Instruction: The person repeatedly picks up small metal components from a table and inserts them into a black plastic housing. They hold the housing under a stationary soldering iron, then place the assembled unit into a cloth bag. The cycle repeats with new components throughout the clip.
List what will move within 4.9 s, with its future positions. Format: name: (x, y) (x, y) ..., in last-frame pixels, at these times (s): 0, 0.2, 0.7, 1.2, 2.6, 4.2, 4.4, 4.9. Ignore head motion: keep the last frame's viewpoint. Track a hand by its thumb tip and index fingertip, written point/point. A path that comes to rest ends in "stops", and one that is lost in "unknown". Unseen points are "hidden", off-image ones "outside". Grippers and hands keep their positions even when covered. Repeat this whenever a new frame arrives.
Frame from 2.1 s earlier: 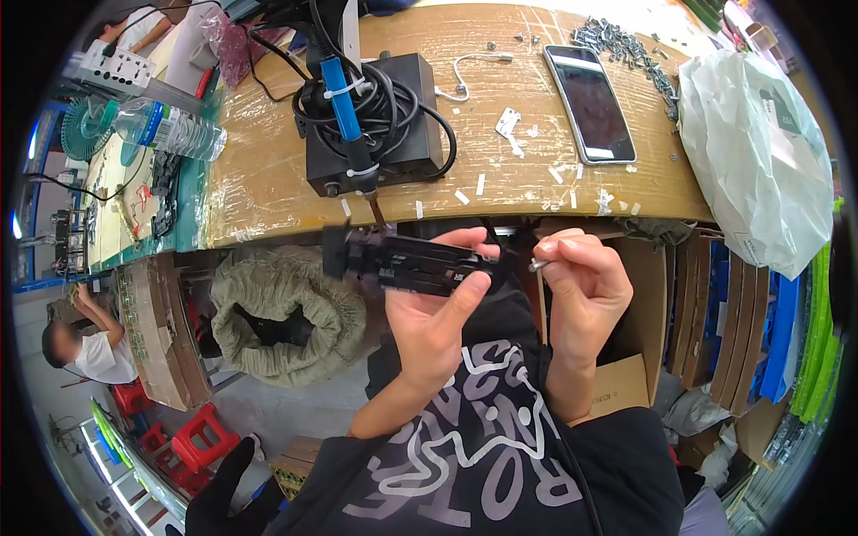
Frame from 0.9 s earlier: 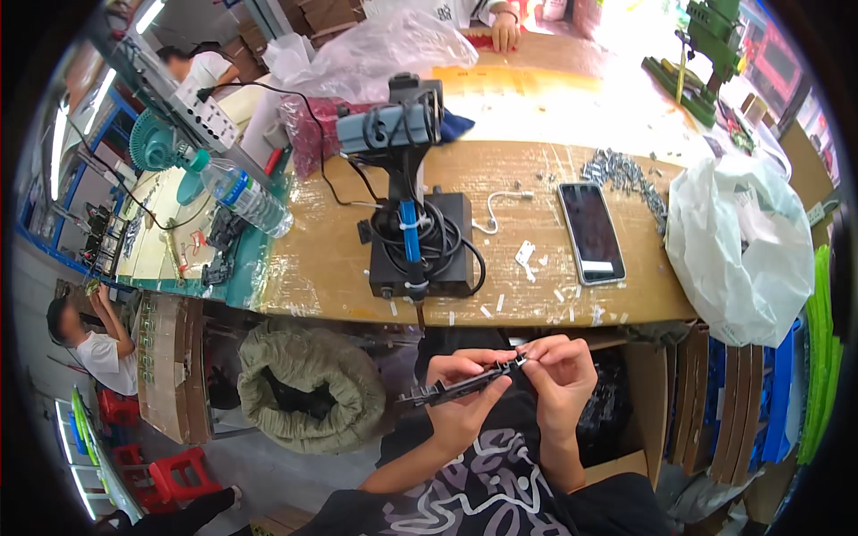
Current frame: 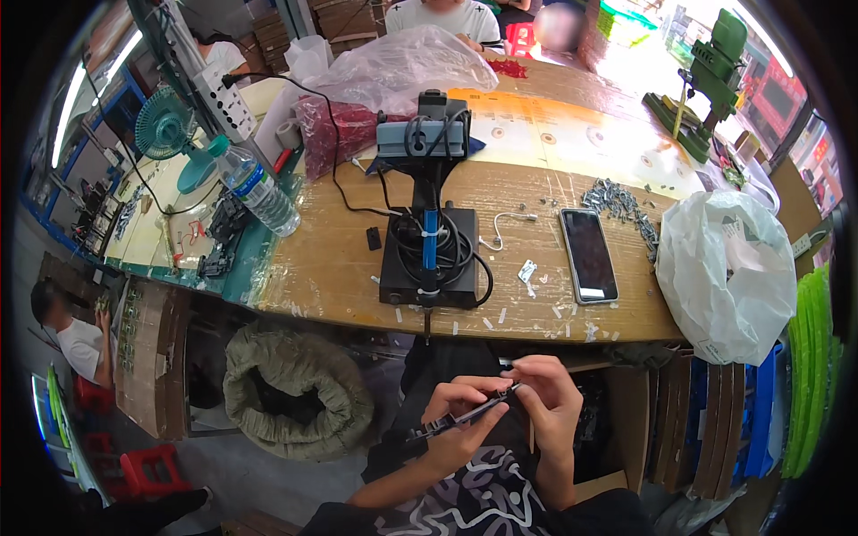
black plastic housing: (464, 413) (477, 409) (436, 453) (436, 405) (434, 389) stops
left hand: (504, 407)/(480, 393) (512, 409)/(495, 384) (458, 423)/(471, 429) (425, 377)/(431, 373) (425, 353)/(426, 352) stops
right hand: (516, 385)/(523, 374) (529, 386)/(529, 375) (477, 415)/(469, 410) (431, 409)/(441, 394) (430, 387)/(440, 373) stops

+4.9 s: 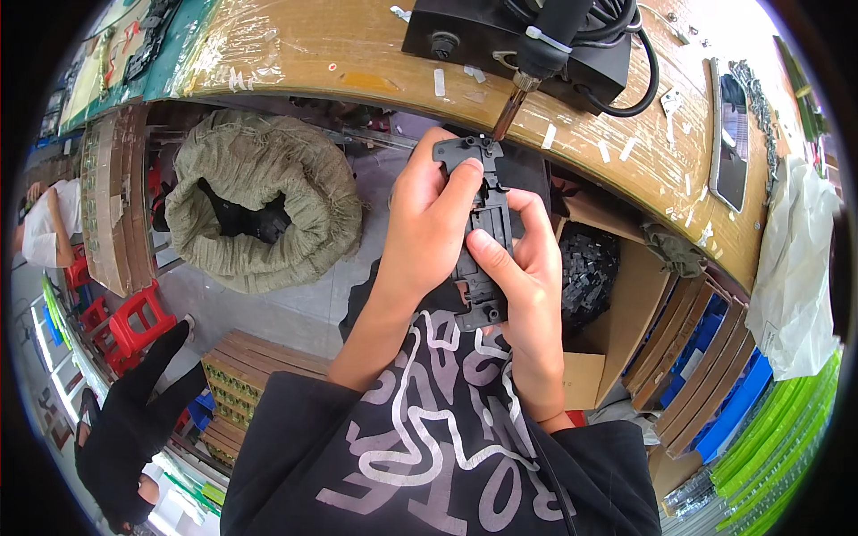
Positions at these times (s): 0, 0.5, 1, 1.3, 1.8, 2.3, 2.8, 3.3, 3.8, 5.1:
black plastic housing: (480, 232) (479, 229) (478, 239) (478, 238) (478, 237) (479, 240) (466, 246) hidden hidden hidden
left hand: (475, 161)/(472, 164) (473, 157)/(471, 160) (476, 175)/(471, 175) (474, 171)/(472, 174) (476, 170)/(474, 169) (475, 181)/(486, 171) (453, 205)/(461, 196) (252, 200)/(252, 203) (276, 200)/(255, 194) (256, 214)/(244, 214)
right hand: (475, 234)/(491, 201) (474, 231)/(489, 199) (470, 246)/(487, 213) (469, 245)/(487, 211) (469, 242)/(487, 209) (472, 243)/(491, 210) (466, 257)/(479, 228) (608, 273)/(623, 277) (618, 287)/(620, 289) (747, 100)/(747, 104)

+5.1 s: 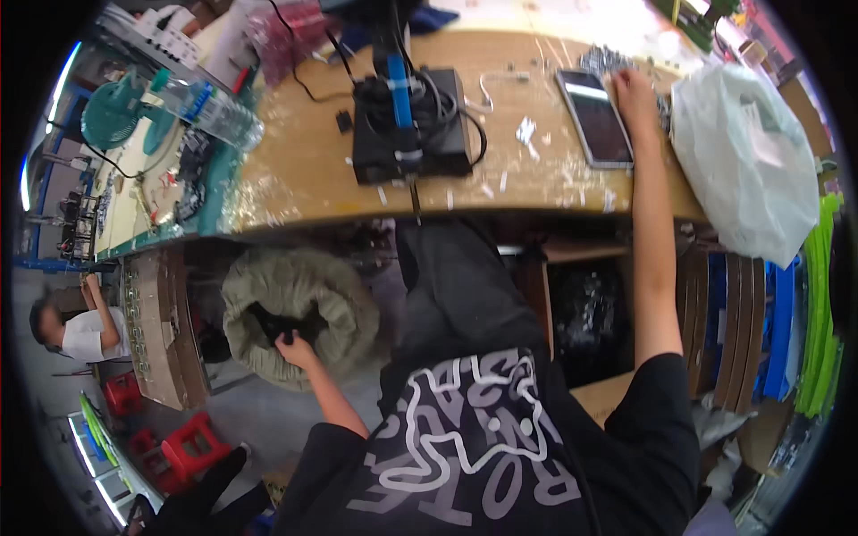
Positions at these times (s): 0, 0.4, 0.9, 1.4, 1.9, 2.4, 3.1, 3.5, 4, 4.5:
black plastic housing: (279, 330) (280, 328) (247, 340) (352, 302) (409, 321) (426, 317) (400, 282) (392, 285) (404, 285) (436, 319)
left hand: (296, 328)/(286, 330) (288, 326)/(278, 332) (241, 332)/(229, 337) (325, 287)/(322, 277) (398, 292)/(391, 263) (409, 279)/(454, 254) (364, 284)/(372, 253) (357, 291)/(366, 260) (375, 296)/(388, 264) (404, 288)/(439, 276)
right hand: (620, 74)/(624, 77) (629, 73)/(633, 72) (628, 72)/(627, 67) (624, 69)/(627, 63) (622, 67)/(621, 61) (627, 63)/(628, 57) (472, 294)/(487, 273) (468, 287)/(488, 266) (476, 284)/(490, 264) (483, 273)/(475, 265)

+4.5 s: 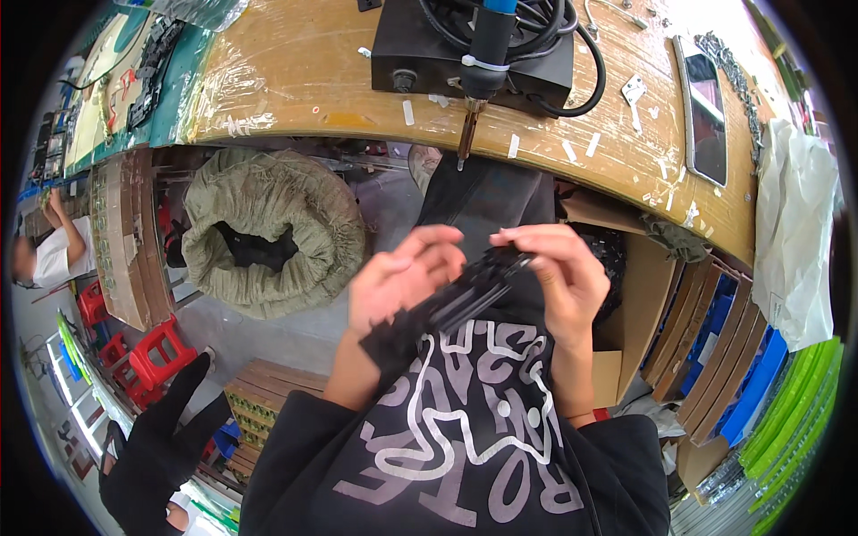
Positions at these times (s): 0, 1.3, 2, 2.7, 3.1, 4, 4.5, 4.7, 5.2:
black plastic housing: (449, 306) (457, 251) (453, 241) (456, 238) (455, 239) (452, 248) (455, 251) (452, 244) (458, 240)
left hand: (411, 252)/(460, 239) (464, 204)/(462, 190) (462, 198)/(458, 181) (465, 195)/(452, 177) (464, 192)/(454, 172) (462, 206)/(454, 182) (464, 210)/(456, 183) (461, 204)/(456, 182) (464, 197)/(457, 175)
right hand: (523, 256)/(518, 245) (480, 282)/(484, 242) (473, 273)/(480, 233) (476, 270)/(479, 231) (476, 268)/(479, 229) (472, 280)/(477, 242) (473, 281)/(478, 243) (470, 274)/(478, 238) (482, 267)/(484, 227)

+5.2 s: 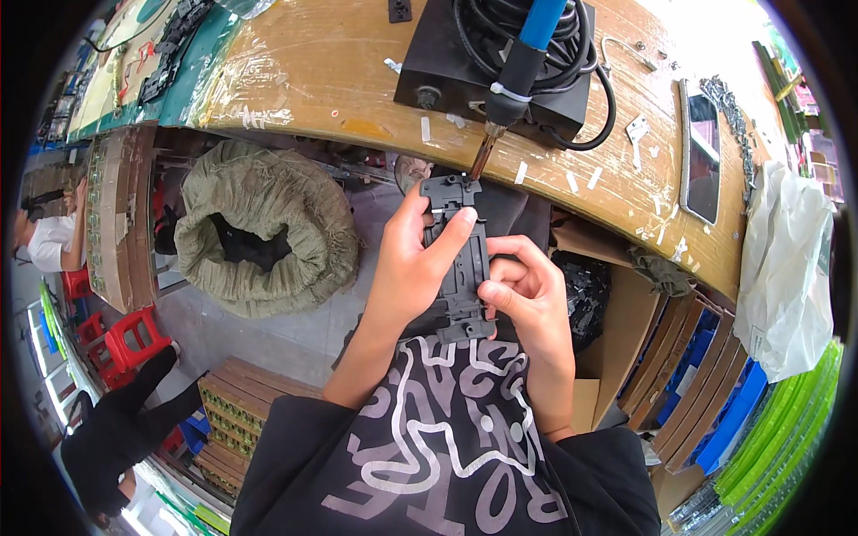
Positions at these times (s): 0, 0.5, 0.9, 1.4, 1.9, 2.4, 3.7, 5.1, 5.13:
black plastic housing: (459, 257) (460, 266) (460, 268) (484, 268) hidden hidden hidden hidden hidden
black plastic housing: hidden hidden hidden hidden hidden hidden (202, 245) (423, 275) (423, 274)
left hand: (469, 216)/(464, 194) (472, 226)/(465, 205) (459, 229)/(459, 207) (432, 233)/(435, 222) (251, 220)/(246, 227) (280, 224)/(260, 215) (185, 242)/(177, 243) (385, 249)/(441, 205) (383, 248)/(436, 202)
right hand: (479, 286)/(484, 248) (480, 295)/(483, 257) (481, 298)/(481, 258) (509, 284)/(510, 265) (583, 295)/(583, 300) (738, 274)/(742, 267) (731, 112)/(731, 103) (521, 298)/(535, 270) (522, 298)/(536, 269)

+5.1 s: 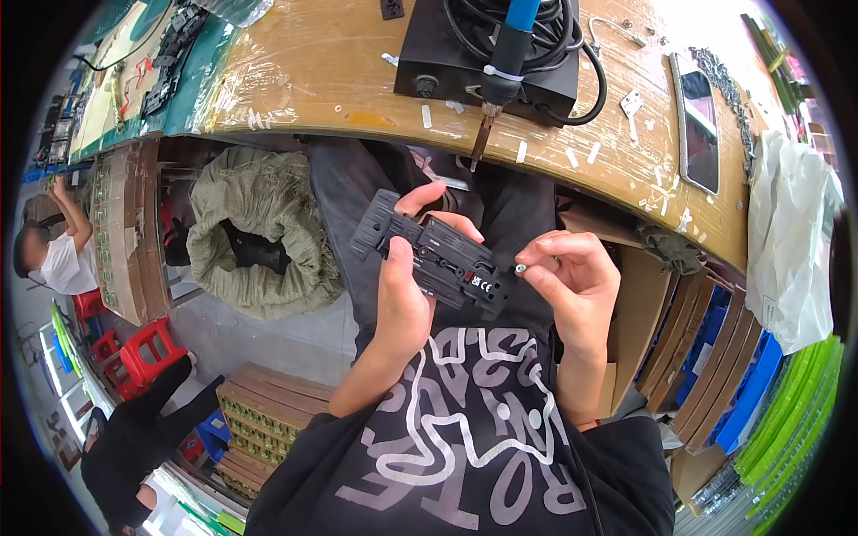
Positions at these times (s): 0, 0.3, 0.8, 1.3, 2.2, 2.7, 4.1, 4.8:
black plastic housing: (432, 256) (430, 260) (429, 271) (443, 274) (452, 294) (453, 296) (443, 291) (437, 302)
small silver metal component: (520, 269) (522, 263) (530, 263) (540, 262) (539, 262) (537, 262) (533, 270) hidden
left hand: (391, 232)/(440, 186) (448, 259)/(418, 195) (468, 276)/(457, 236) (473, 282)/(471, 240) (488, 298)/(494, 262) (491, 298)/(495, 271) (481, 299)/(488, 264) (447, 252)/(475, 259)
right hand: (531, 274)/(542, 245) (533, 268)/(554, 230) (521, 262)/(525, 241) (536, 274)/(556, 258) (539, 271)/(554, 260) (537, 267)/(550, 259) (534, 275)/(552, 267) (510, 259)/(500, 248)

